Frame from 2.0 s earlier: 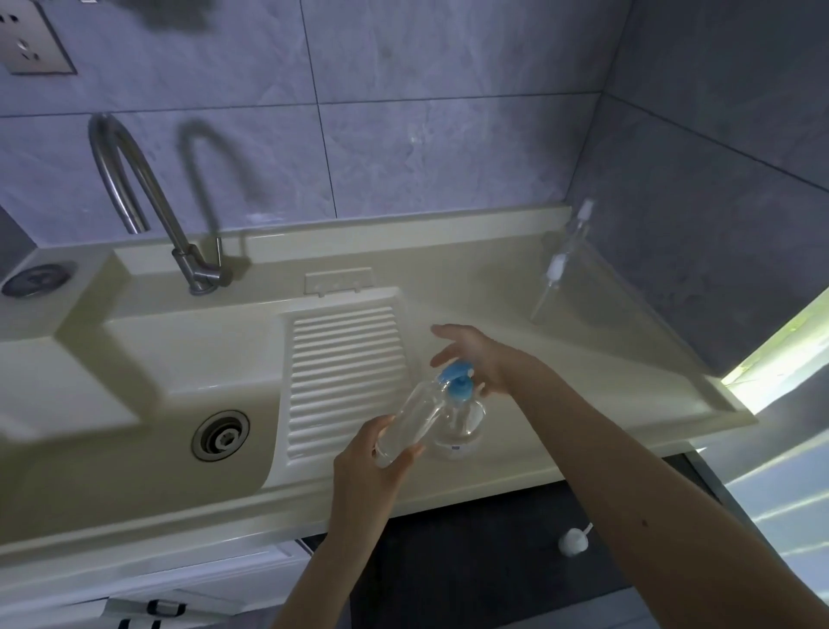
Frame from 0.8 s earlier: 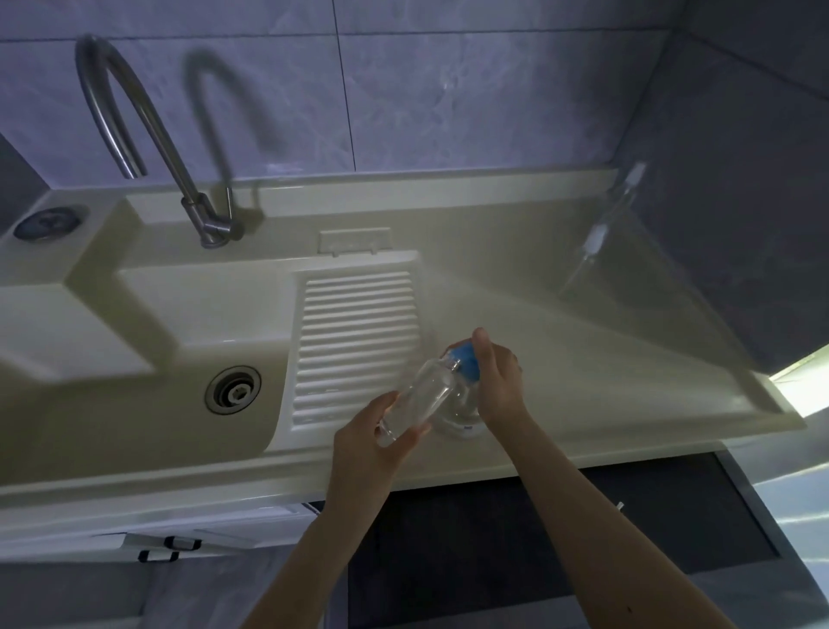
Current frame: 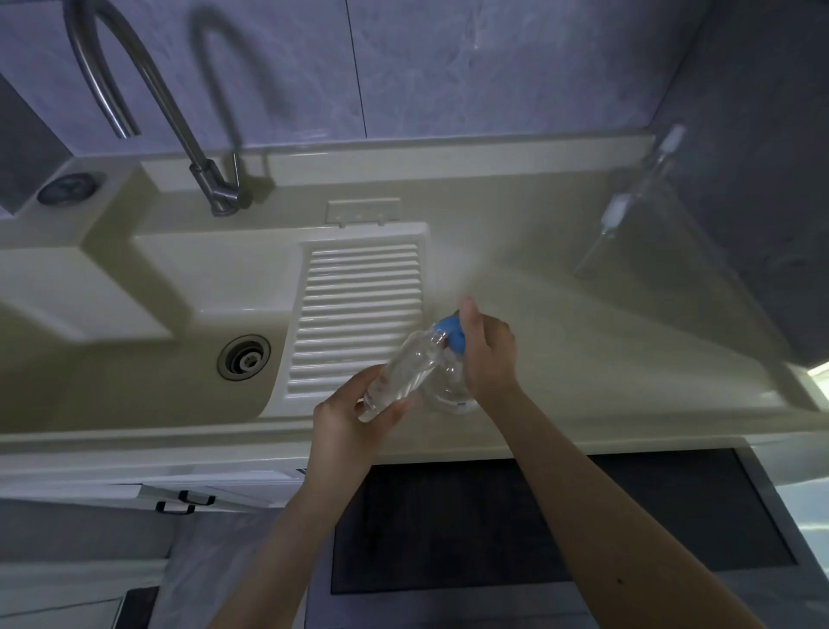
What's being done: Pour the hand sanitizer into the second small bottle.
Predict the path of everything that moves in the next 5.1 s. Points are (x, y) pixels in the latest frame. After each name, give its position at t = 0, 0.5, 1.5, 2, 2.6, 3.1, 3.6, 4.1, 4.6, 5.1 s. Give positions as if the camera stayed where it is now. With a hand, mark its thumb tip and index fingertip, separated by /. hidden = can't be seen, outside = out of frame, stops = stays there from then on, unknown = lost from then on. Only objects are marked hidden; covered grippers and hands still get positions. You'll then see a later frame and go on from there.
left hand: (405, 401)/(398, 375) (409, 401)/(397, 380) (401, 399)/(385, 367) (401, 397)/(386, 365) (407, 398)/(393, 377) (403, 403)/(391, 373) (401, 398)/(387, 363) (403, 400)/(388, 368) (408, 396)/(394, 364) (406, 402)/(398, 382)
right hand: (466, 297)/(446, 359) (462, 309)/(439, 349) (455, 312)/(434, 348) (462, 305)/(424, 347) (464, 303)/(426, 346) (458, 314)/(436, 349) (456, 300)/(433, 358) (457, 311)/(435, 350) (453, 300)/(432, 356) (456, 303)/(435, 353)

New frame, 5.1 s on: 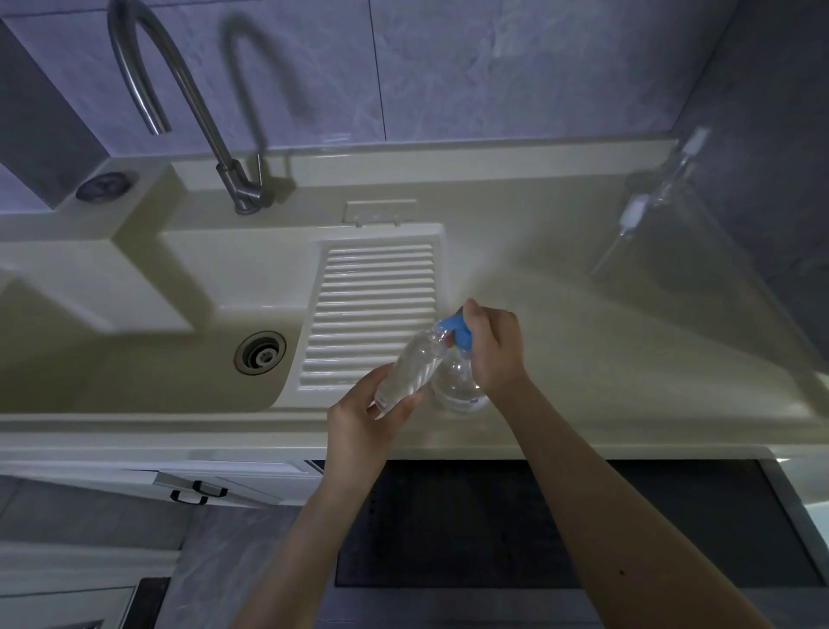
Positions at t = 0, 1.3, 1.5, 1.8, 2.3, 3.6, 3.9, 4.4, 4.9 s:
left hand: (414, 395)/(407, 375) (415, 386)/(404, 356) (412, 388)/(397, 352) (413, 391)/(402, 361) (412, 389)/(398, 355) (411, 391)/(400, 362) (412, 387)/(401, 358) (412, 392)/(401, 361) (415, 390)/(400, 372)

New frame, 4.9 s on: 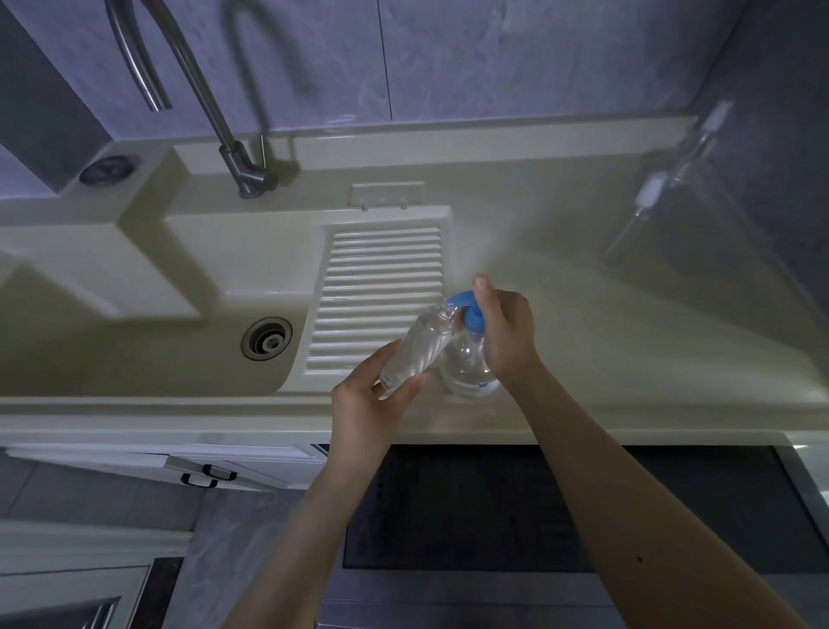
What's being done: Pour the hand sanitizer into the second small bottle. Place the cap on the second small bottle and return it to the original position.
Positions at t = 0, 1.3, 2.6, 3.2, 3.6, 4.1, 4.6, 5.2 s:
small clear plastic bottle: (418, 348) (416, 349) (419, 343) (424, 341) (359, 335) (341, 355) (400, 396) (368, 407)
white spray cap with dip tube: hidden hidden hidden hidden hidden (623, 561) (606, 517) (588, 455)
left hand: (422, 373)/(408, 355) (420, 375)/(410, 353) (423, 371)/(411, 355) (427, 373)/(426, 352) (376, 372)/(370, 356) (377, 400)/(358, 376) (435, 442)/(407, 411) (402, 454)/(378, 430)
right hand: (476, 271)/(448, 326) (474, 287)/(470, 330) (477, 276)/(447, 325) (481, 271)/(449, 324) (491, 266)/(435, 298) (643, 298)/(617, 296) (592, 523)/(609, 479) (560, 442)/(566, 449)

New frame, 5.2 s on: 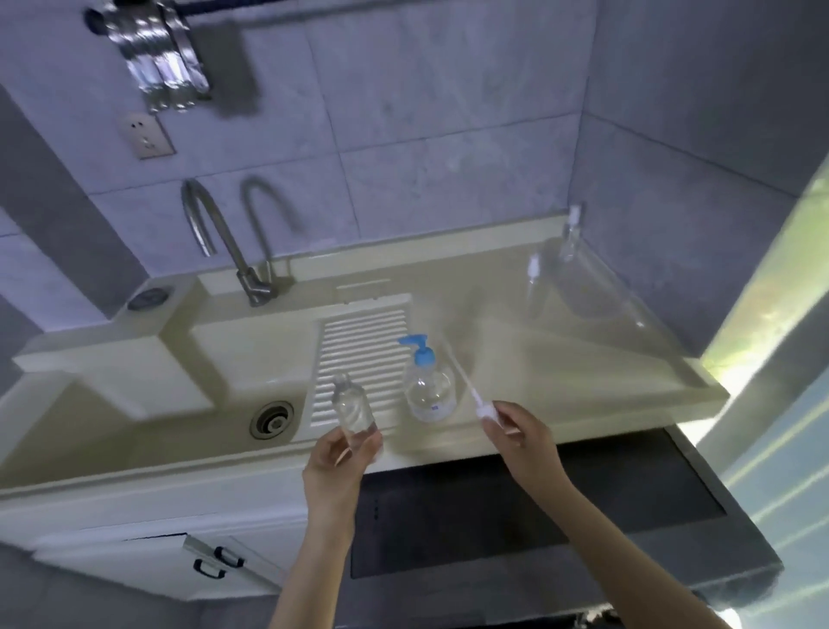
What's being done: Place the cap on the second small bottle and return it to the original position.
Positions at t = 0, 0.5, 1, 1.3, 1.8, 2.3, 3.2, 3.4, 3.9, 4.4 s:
small clear plastic bottle: (354, 412) (322, 391) (307, 395) (322, 396) (328, 383) (322, 379) (324, 356) (322, 354) (324, 346) (311, 330)
white spray cap with dip tube: (486, 411) (394, 314) (341, 300) (303, 332) (296, 341) (290, 329) (289, 307) (291, 305) (289, 292) (310, 280)
left hand: (378, 439)/(362, 429) (345, 420)/(327, 409) (326, 421)/(305, 407) (337, 421)/(316, 404) (346, 401)/(323, 385) (342, 393)/(318, 380) (344, 374)/(320, 356) (344, 370)/(315, 356) (336, 360)/(324, 372) (308, 340)/(309, 326)
right hand: (482, 420)/(482, 420) (419, 301)/(415, 313) (377, 283)/(372, 294) (333, 330)/(329, 324) (309, 333)/(352, 330) (311, 318)/(349, 323) (307, 285)/(345, 307) (333, 301)/(338, 299) (325, 305)/(324, 305) (338, 297)/(339, 297)

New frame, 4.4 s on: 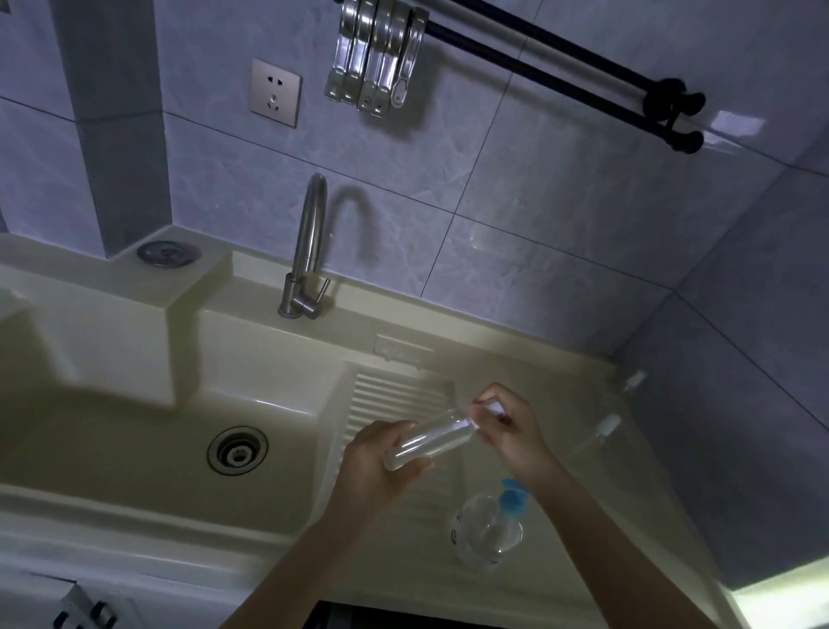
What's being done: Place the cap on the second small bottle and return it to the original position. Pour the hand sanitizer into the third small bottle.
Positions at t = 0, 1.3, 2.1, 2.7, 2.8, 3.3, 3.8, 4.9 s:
small clear plastic bottle: (427, 441) (617, 497) (707, 451) (639, 418) (634, 418) (624, 420) (621, 412) (626, 413)
white spray cap with dip tube: (491, 411) (666, 470) (744, 427) (660, 393) (656, 394) (644, 399) (639, 392) (647, 394)
left hand: (433, 461)/(423, 432) (582, 461)/(594, 459) (648, 466)/(658, 462) (596, 438)/(592, 434) (575, 441)/(583, 435) (589, 440)/(592, 438) (593, 440)/(591, 437) (602, 460)/(617, 458)
right hand: (466, 411)/(477, 419) (630, 462)/(667, 486) (717, 419)/(738, 442) (651, 385)/(650, 401) (644, 388)/(643, 401) (616, 426)/(627, 431) (616, 422)/(625, 426) (602, 418)/(598, 434)

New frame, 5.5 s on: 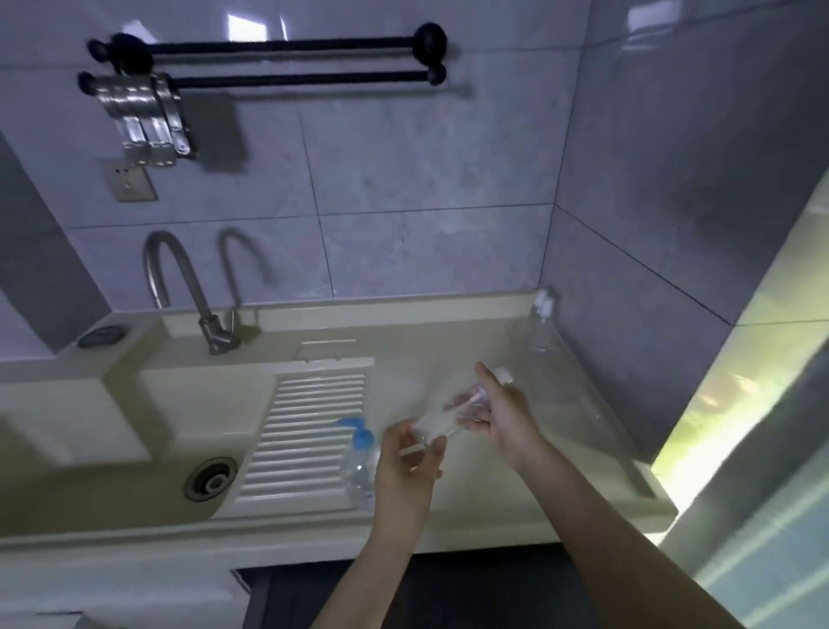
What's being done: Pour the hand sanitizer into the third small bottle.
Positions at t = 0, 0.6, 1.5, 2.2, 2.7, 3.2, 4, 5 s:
clear sanitizer bottle with blue pump: (363, 472) (363, 472) (363, 472) (363, 472) (363, 472) (363, 472) (352, 476) (384, 467)
small clear plastic bottle: (444, 420) (278, 599) outside outside (257, 607) (237, 572) (220, 538) (270, 480)
white spray cap with dip tube: (497, 380) (341, 593) outside (356, 618) (464, 490) (450, 469) (441, 465) (441, 465)
left hand: (440, 437)/(422, 421) (209, 566)/outside outside outside outside (214, 616)/(232, 616) (199, 567)/(219, 565) (260, 507)/(270, 505)
right hand: (473, 365)/(465, 389) (334, 543)/(341, 598) outside (381, 600)/(363, 593) (455, 492)/(459, 492) (450, 468)/(457, 473) (351, 420)/(332, 428) (387, 402)/(373, 434)

